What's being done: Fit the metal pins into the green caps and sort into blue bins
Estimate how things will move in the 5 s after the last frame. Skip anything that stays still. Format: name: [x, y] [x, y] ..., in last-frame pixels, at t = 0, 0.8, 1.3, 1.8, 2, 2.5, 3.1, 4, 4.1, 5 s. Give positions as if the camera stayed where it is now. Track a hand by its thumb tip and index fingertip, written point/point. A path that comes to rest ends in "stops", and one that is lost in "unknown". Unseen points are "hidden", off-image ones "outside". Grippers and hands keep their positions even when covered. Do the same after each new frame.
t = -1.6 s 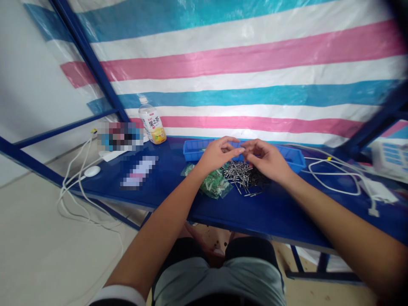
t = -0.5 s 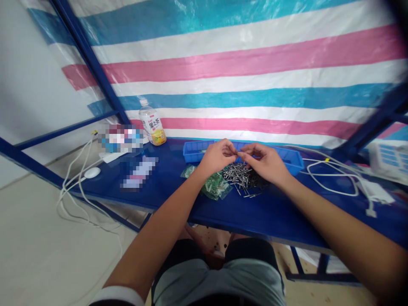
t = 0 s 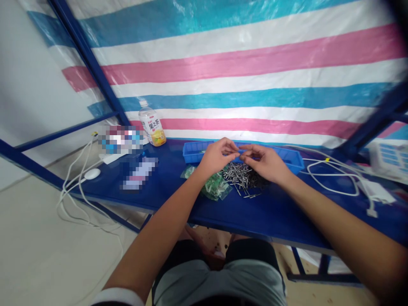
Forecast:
small black screw: [240, 153] [241, 153] [239, 154] [238, 157] [238, 158] [241, 158] [267, 150] hidden hidden hidden
small black screw: hidden hidden hidden hidden hidden hidden hidden hidden [249, 175] [239, 156]
left hand: [239, 156]/[236, 151] [240, 157]/[240, 149] [234, 157]/[233, 153] [232, 160]/[238, 158] [232, 161]/[239, 158] [235, 160]/[242, 156] [234, 151]/[238, 148] [233, 152]/[237, 149] [233, 152]/[237, 149] [236, 155]/[241, 152]
right hand: [241, 158]/[239, 151] [244, 156]/[239, 154] [242, 154]/[244, 152] [240, 160]/[242, 158] [238, 163]/[242, 159] [240, 161]/[244, 157] [270, 147]/[267, 146] [249, 181]/[250, 173] [250, 178]/[251, 174] [242, 157]/[244, 160]

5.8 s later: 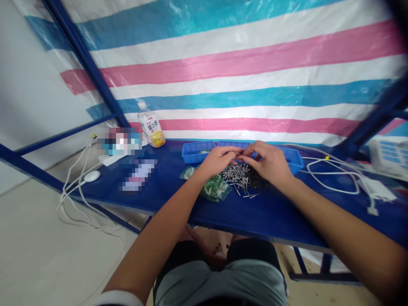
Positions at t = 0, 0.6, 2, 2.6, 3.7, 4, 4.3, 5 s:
left hand: [235, 154]/[245, 152] [237, 158]/[237, 146] [239, 156]/[242, 151] [236, 156]/[234, 141] [237, 157]/[245, 151] [238, 157]/[240, 150] [238, 158]/[235, 145] [237, 159]/[239, 145]
right hand: [243, 156]/[243, 159] [246, 153]/[244, 149] [243, 157]/[240, 156] [242, 154]/[241, 152] [243, 156]/[241, 155] [244, 157]/[239, 155] [244, 152]/[242, 150] [244, 159]/[240, 158]

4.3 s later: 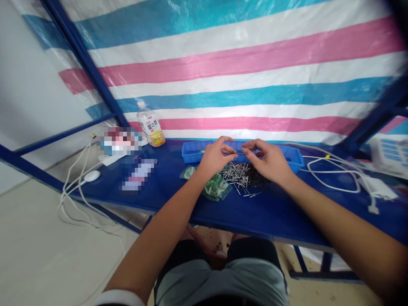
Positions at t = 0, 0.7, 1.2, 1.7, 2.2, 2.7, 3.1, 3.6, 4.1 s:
small black screw: [241, 151] [239, 155] [241, 154] [264, 150] hidden hidden hidden hidden hidden
silver metal pin: hidden hidden hidden hidden hidden hidden hidden [240, 161] [242, 153]
left hand: [238, 157]/[235, 144] [237, 158]/[239, 144] [239, 154]/[237, 137] [235, 154]/[238, 145] [235, 153]/[238, 147] [235, 155]/[240, 151] [236, 156]/[241, 152] [235, 159]/[243, 156] [239, 155]/[244, 155]
right hand: [244, 151]/[242, 149] [244, 158]/[240, 157] [242, 157]/[241, 161] [264, 148]/[271, 151] [239, 175]/[236, 168] [243, 169]/[240, 170] [240, 171]/[240, 170] [243, 166]/[241, 166] [245, 155]/[245, 150]

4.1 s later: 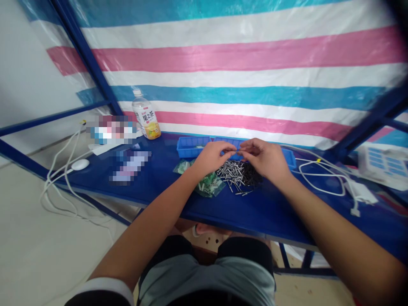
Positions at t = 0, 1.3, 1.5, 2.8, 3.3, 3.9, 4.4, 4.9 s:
right hand: [240, 153]/[241, 148] [238, 152]/[239, 154] [241, 150]/[242, 151] [239, 154]/[237, 152] [242, 150]/[241, 140] [239, 156]/[238, 151] stops

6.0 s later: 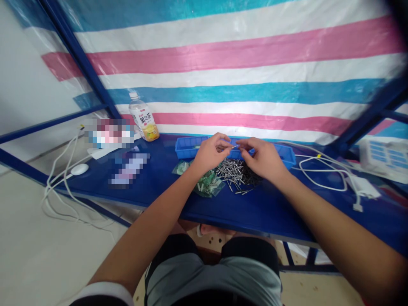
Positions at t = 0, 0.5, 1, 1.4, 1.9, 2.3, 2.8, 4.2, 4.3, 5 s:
left hand: [229, 151]/[230, 144] [230, 144]/[229, 140] [219, 140]/[223, 136] [223, 146]/[229, 138] [226, 145]/[231, 140] [229, 149]/[236, 144] [232, 148]/[231, 146] [235, 148]/[233, 141] [234, 147]/[235, 142] [231, 147]/[231, 144]
right hand: [242, 151]/[235, 145] [236, 153]/[237, 158] [236, 152]/[241, 160] [235, 166]/[231, 167] [237, 164]/[233, 167] [242, 151]/[237, 151] [237, 154]/[235, 154] [240, 153]/[234, 142] [241, 152]/[235, 142] [235, 155]/[232, 152]

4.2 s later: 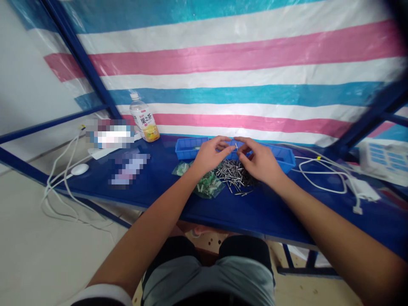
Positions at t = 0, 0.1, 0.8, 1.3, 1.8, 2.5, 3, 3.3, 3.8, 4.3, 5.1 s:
left hand: [235, 149]/[233, 142] [234, 148]/[235, 143] [231, 149]/[231, 145] [234, 153]/[232, 146] [233, 151]/[239, 146] [230, 152]/[231, 151] [233, 152]/[232, 147] [236, 154]/[231, 141] [236, 166]/[237, 162] [233, 166]/[235, 163] [234, 158]/[239, 151]
right hand: [240, 155]/[234, 143] [241, 153]/[235, 144] [235, 156]/[232, 153] [238, 156]/[235, 153] [242, 152]/[237, 148] [242, 150]/[234, 142] [238, 156]/[235, 158] [238, 152]/[237, 155] [241, 143]/[242, 155] [243, 166]/[247, 167] [242, 154]/[241, 154]

